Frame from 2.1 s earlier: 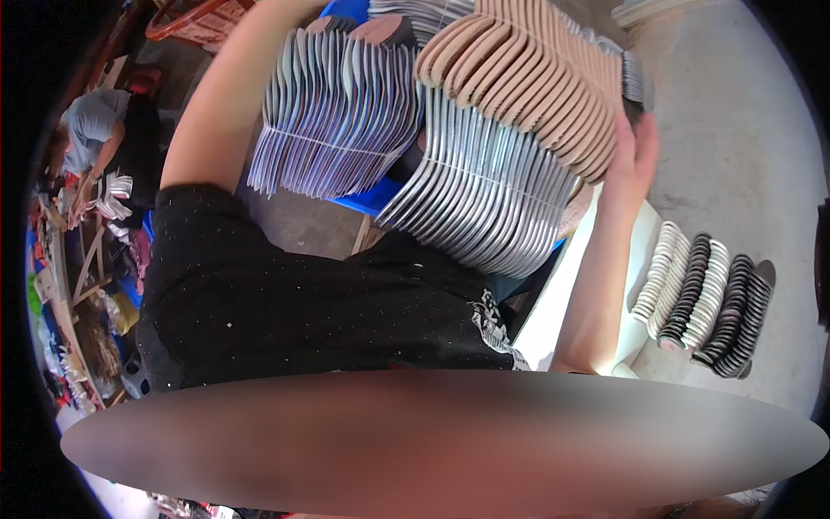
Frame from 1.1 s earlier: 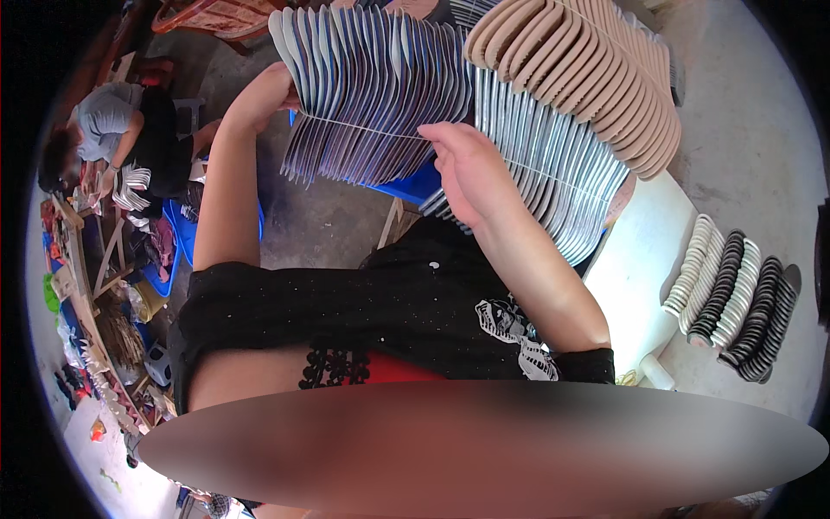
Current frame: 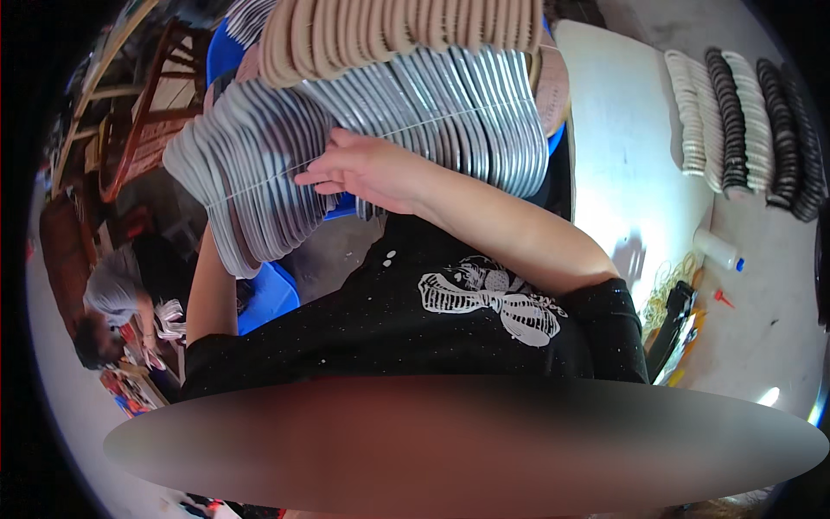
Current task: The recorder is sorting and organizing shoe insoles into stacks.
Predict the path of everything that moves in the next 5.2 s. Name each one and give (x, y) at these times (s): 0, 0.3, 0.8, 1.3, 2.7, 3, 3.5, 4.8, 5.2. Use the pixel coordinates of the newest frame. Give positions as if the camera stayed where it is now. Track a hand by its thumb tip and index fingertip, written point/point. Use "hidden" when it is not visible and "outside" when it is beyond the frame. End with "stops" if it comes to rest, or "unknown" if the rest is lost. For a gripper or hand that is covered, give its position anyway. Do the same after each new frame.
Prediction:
bundle of silver insoles: (253, 171) (258, 177) (257, 170) (251, 179) (534, 141) (626, 188) (644, 186) (630, 157) (638, 192)
left hand: (261, 156)/(287, 144) (289, 187)/(314, 173) (312, 173)/(326, 158) (309, 192)/(318, 174) (516, 148)/(511, 113) (610, 179)/(606, 143) (629, 193)/(628, 153) (633, 118)/(638, 88) (674, 180)/(679, 174)
right hand: (313, 161)/(326, 157) (310, 176)/(320, 149) (317, 203)/(299, 184) (300, 241)/(266, 178) (549, 321)/(599, 274) (617, 324)/(688, 302) (691, 250)/(684, 213) (605, 194)/(604, 202) (622, 150)/(624, 134)

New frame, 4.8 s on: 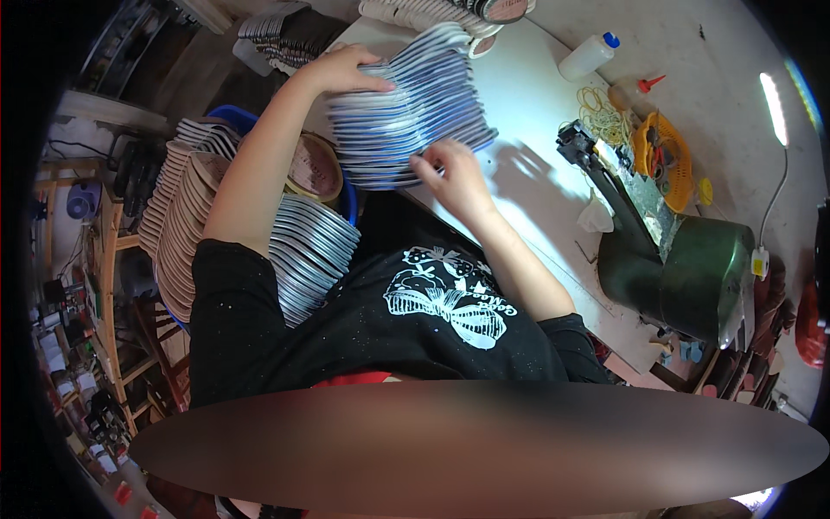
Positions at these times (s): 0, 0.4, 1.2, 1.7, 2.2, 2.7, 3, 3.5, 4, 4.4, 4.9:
bundle of silver insoles: (412, 114) (436, 131) (434, 115) (434, 117) (423, 112) (432, 126) (437, 126) (421, 119) (414, 107) stops
silver-edged insole with brown underside: hidden hidden hidden hidden hidden (512, 194) (512, 194) (520, 222) (556, 156) (552, 174) (555, 154)
left hand: (385, 90)/(373, 63) (455, 80)/(463, 66) (411, 90)/(373, 49) (414, 91)/(367, 49) (441, 83)/(416, 25) (481, 152)/(505, 113) (494, 183)/(515, 159) (479, 192)/(500, 163) (571, 135)/(569, 110) (583, 143)/(586, 130) (587, 137)/(582, 114)
right hand: (413, 168)/(428, 169) (365, 140)/(366, 121) (410, 141)/(424, 114) (360, 148)/(374, 135) (429, 215)/(444, 218) (487, 298)/(496, 302) (539, 225)/(549, 233) (536, 256)/(540, 256) (585, 199)/(566, 178) (579, 172)/(560, 158) (578, 160)/(565, 164)

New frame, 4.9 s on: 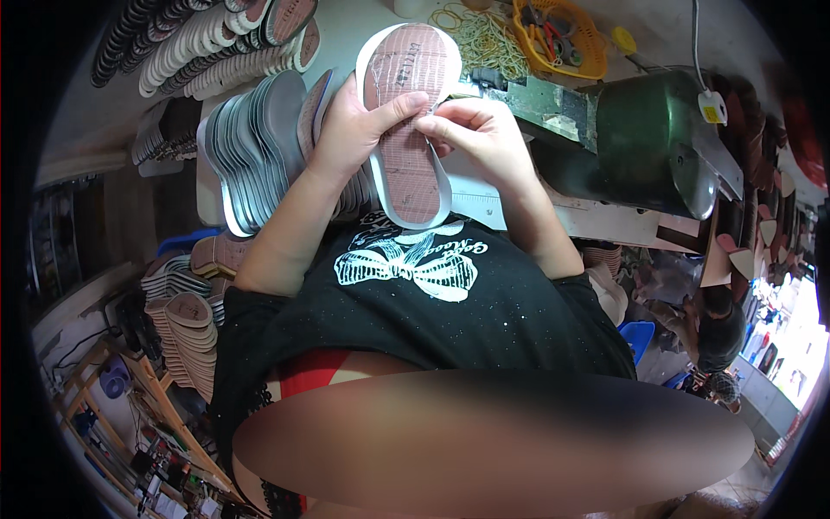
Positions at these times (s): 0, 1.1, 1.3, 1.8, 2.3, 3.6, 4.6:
silver-edged insole with brown underside: (407, 126) (414, 123) (416, 119) (451, 106) (444, 84) (382, 137) (442, 110)
left hand: (421, 95)/(411, 67) (405, 68)/(403, 64) (402, 60)/(408, 55) (445, 52)/(434, 54) (450, 82)/(468, 52) (443, 91)/(416, 100) (461, 80)/(443, 75)
right hand: (428, 121)/(423, 129) (437, 149)/(423, 156) (443, 152)/(429, 155) (463, 161)/(447, 169) (452, 106)/(430, 109) (466, 96)/(445, 98) (453, 133)/(443, 141)

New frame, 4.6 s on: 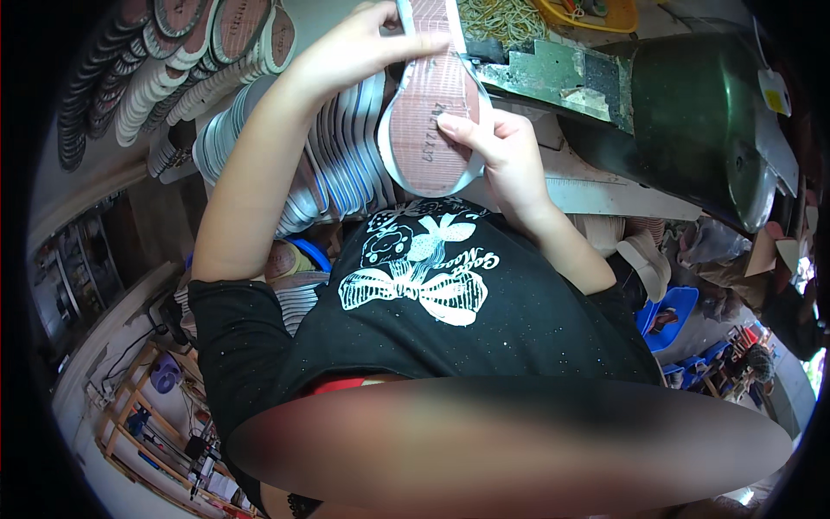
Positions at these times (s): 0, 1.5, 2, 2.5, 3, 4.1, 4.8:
silver-edged insole with brown underside: (434, 91) (381, 86) (417, 133) (436, 114) (412, 81) (413, 172) (408, 238)
left hand: (448, 54)/(432, 46) (396, 67)/(376, 65) (434, 75)/(400, 107) (429, 76)/(397, 100) (396, 17)/(411, 18) (343, 140)/(378, 167) (420, 289)/(420, 190)
right hand: (449, 121)/(440, 128) (454, 83)/(421, 98) (430, 121)/(425, 112) (449, 139)/(444, 141) (423, 109)/(421, 142) (440, 177)/(395, 261) (430, 275)/(433, 280)

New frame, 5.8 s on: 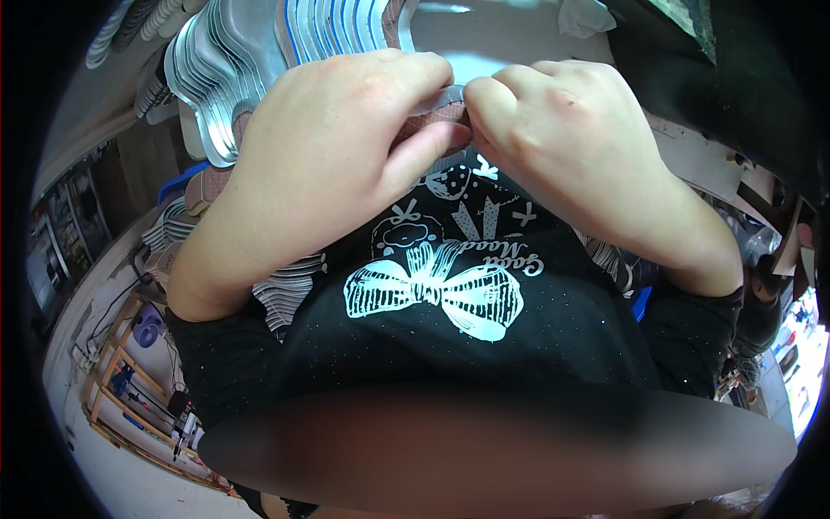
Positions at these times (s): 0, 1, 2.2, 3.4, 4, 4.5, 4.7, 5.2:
bundle of silver insoles: (266, 45) (266, 45) (266, 45) (266, 45) (294, 57) (270, 55) stops
silver-edged insole with brown underside: (431, 119) (413, 68) outside (442, 67) (469, 36) stops
silver-edged insole with brown underside: hidden hidden (418, 63) (418, 63) (438, 25) (495, 29) (481, 33) (494, 52)
left hand: (434, 126)/(428, 87) (443, 61)/(448, 14) outside outside (397, 76)/(392, 11) (277, 34)/(323, 4) outside outside
right hand: (490, 123)/(507, 115) (473, 39)/outside outside (511, 143)/(500, 133) (412, 67)/(429, 83) (502, 141)/(536, 137) (460, 96)/(443, 62) (470, 16)/outside

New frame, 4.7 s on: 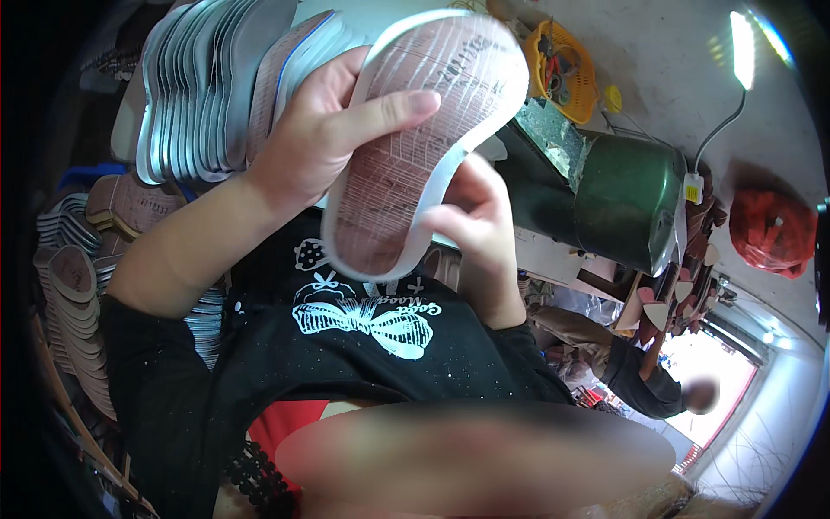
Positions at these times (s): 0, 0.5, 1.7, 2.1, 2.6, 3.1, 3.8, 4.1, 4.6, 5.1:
silver-edged insole with brown underside: (415, 145) (419, 163) (414, 116) (437, 106) (447, 94) (443, 80) (408, 67) (397, 49) (339, 107) (381, 142)
left hand: (420, 95)/(431, 71) (458, 105)/(470, 89) (458, 61)/(441, 34) (478, 52)/(466, 40) (504, 31)/(506, 31) (498, 18)/outside (496, 72)/(462, 53) (479, 61)/(445, 45) (469, 79)/(427, 79) (476, 69)/(441, 90)
right hand: (433, 204)/(418, 174) (460, 155)/(476, 118) (457, 120)/(441, 130) (490, 133)/(472, 135) (472, 150)/(441, 139) (478, 106)/(437, 97) (504, 97)/(462, 85) (505, 84)/(468, 68) (504, 88)/(480, 73) (478, 115)/(452, 109)

